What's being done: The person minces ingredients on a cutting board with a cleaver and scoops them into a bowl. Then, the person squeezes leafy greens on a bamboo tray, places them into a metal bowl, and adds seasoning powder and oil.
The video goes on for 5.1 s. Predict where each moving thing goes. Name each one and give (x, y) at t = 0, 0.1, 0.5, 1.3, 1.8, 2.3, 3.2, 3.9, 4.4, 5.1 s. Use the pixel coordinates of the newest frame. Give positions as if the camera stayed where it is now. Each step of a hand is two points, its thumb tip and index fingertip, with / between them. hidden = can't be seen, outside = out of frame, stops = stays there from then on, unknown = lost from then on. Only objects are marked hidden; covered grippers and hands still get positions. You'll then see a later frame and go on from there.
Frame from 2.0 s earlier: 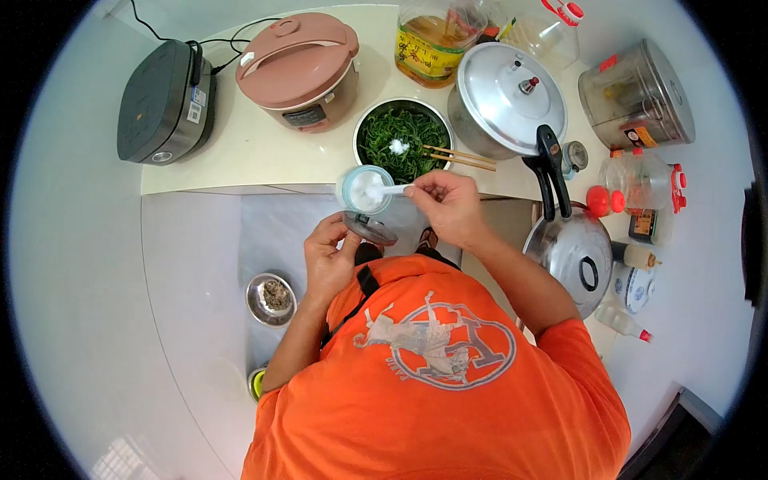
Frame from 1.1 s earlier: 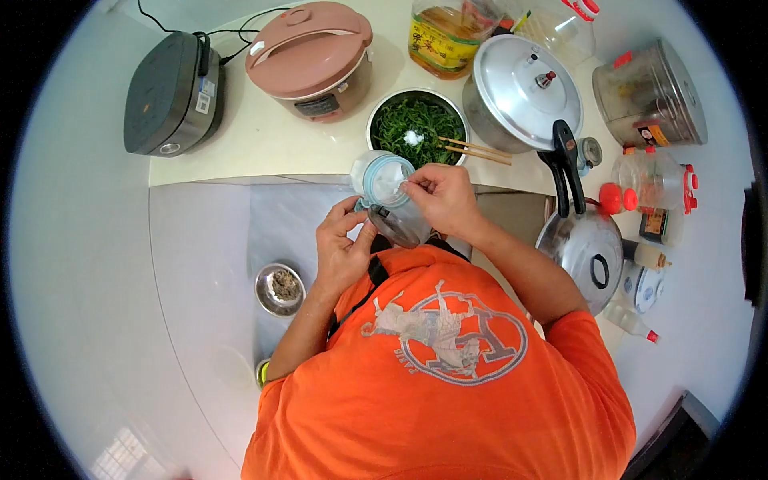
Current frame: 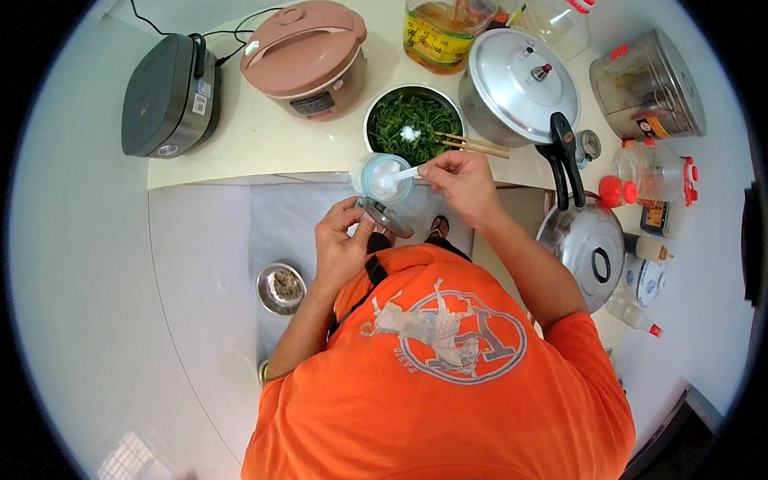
glass seasoning jar with hinged metal lid: (383, 184) (382, 183) (370, 184) (410, 176) (514, 210) (641, 188) (591, 110) stops
small white plastic spoon: (401, 176) (403, 173) (433, 139) hidden hidden hidden hidden hidden hidden hidden
squeeze bottle of dark sauce: (644, 247) (644, 247) (644, 247) (644, 247) (644, 247) (644, 247) (644, 247) (645, 245) (680, 266) (444, 221)
left hand: (371, 219)/(371, 212) (370, 217)/(371, 211) (362, 217)/(362, 213) (394, 208)/(397, 209) (499, 223)/(485, 235) (632, 175)/(627, 184) (587, 101)/(586, 105) (634, 138)/(627, 117) (664, 283)/(691, 246) (463, 253)/(452, 207)
right hand: (421, 172)/(420, 173) (425, 168)/(425, 168) (465, 136)/(465, 140) (446, 173)/(445, 174) (584, 218)/(578, 218) (639, 273)/(636, 272) (664, 263)/(670, 268) (654, 247)/(665, 246) (688, 279)/(706, 271) (510, 185)/(509, 184)

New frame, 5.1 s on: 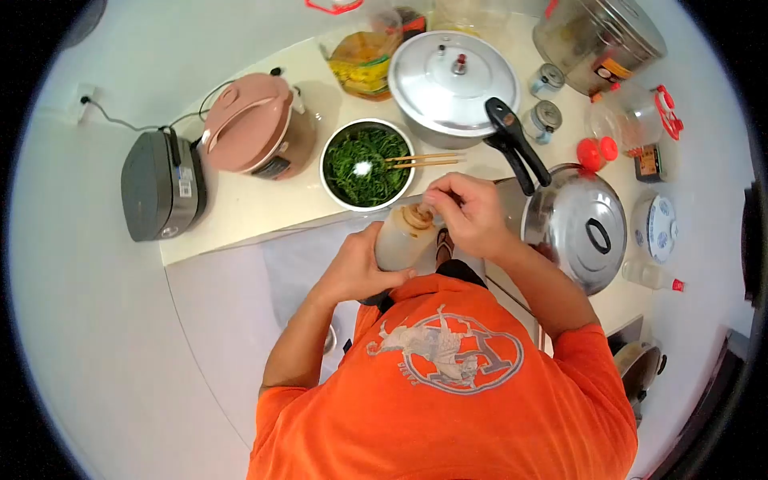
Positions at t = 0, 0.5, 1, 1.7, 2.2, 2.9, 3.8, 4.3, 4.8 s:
squeeze bottle of dark sauce: (401, 244) (347, 257) (345, 249) (347, 253) (352, 253) (393, 233) (646, 209) (640, 178) (649, 172)
left hand: (412, 272)/(396, 231) (359, 256)/(352, 251) (358, 238)/(351, 240) (361, 242)/(355, 245) (366, 248)/(354, 244) (406, 254)/(389, 216) (608, 228)/(622, 163) (399, 133)/(392, 126) (362, 136)/(356, 132)
right hand: (429, 197)/(431, 196) (380, 186)/(378, 194) (378, 178)/(376, 185) (379, 181)/(377, 187) (376, 179)/(375, 186) (413, 186)/(412, 190) (673, 215)/(682, 195) (650, 169)/(662, 176) (651, 104)/(648, 106)

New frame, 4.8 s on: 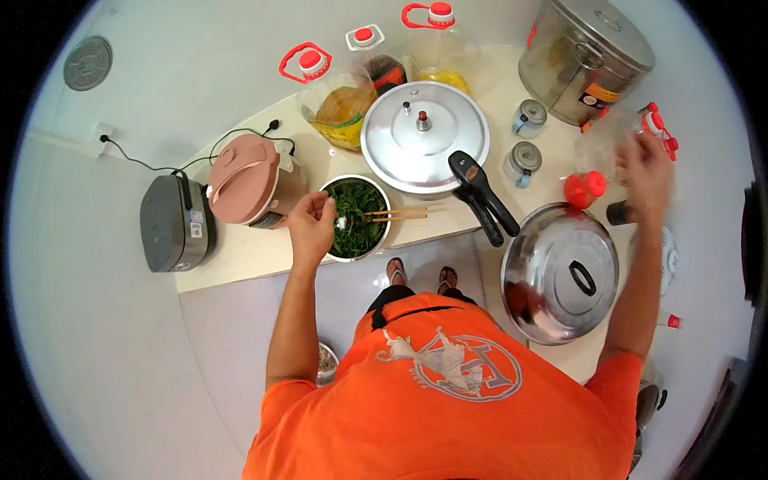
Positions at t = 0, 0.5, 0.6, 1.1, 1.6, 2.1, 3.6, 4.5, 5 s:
large cooking oil jug with yellow label: (340, 108) (340, 108) (340, 108) (340, 108) (340, 108) (342, 107) (264, 189) (311, 313) (304, 314)
red oil jug cap: (310, 59) (301, 59) (299, 60) (290, 60) (299, 57) hidden hidden (276, 293) (289, 277)
left hand: (330, 200)/(328, 196) (292, 244)/(292, 239) (288, 254)/(287, 251) (282, 252)/(283, 249) (281, 252)/(282, 248) (280, 252)/(282, 251) (221, 246)/(248, 224) (286, 349)/(295, 343) (283, 343)/(286, 349)
right hand: (622, 134)/(622, 136) (288, 67)/(323, 55) (290, 66)/(320, 52) (278, 75)/(286, 66) (294, 67)/(298, 52) (277, 60)/(288, 53) (69, 143)/(79, 145) (282, 292)/(279, 285) (291, 273)/(292, 272)

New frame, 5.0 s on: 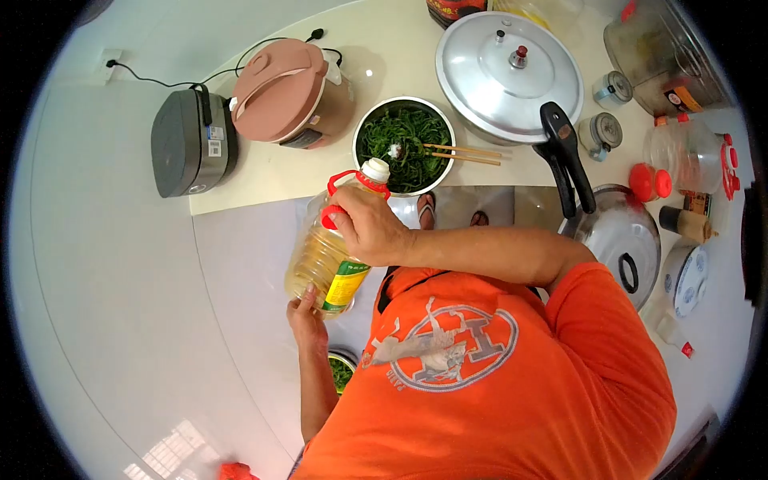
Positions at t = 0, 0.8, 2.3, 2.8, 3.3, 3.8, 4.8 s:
red oil jug cap: (332, 217) (337, 200) (335, 200) (333, 202) (331, 202) (322, 204) (334, 200)
left hand: (310, 285)/(310, 290) (299, 278)/(297, 288) (296, 281)/(295, 292) (295, 283)/(297, 291) (292, 285)/(298, 286) (294, 282)/(298, 282) (295, 282)/(295, 290)
right hand: (336, 212)/(337, 210) (339, 197)/(341, 193) (339, 198)/(340, 195) (337, 199)/(338, 196) (335, 199)/(337, 196) (324, 202)/(329, 198) (338, 197)/(341, 195)

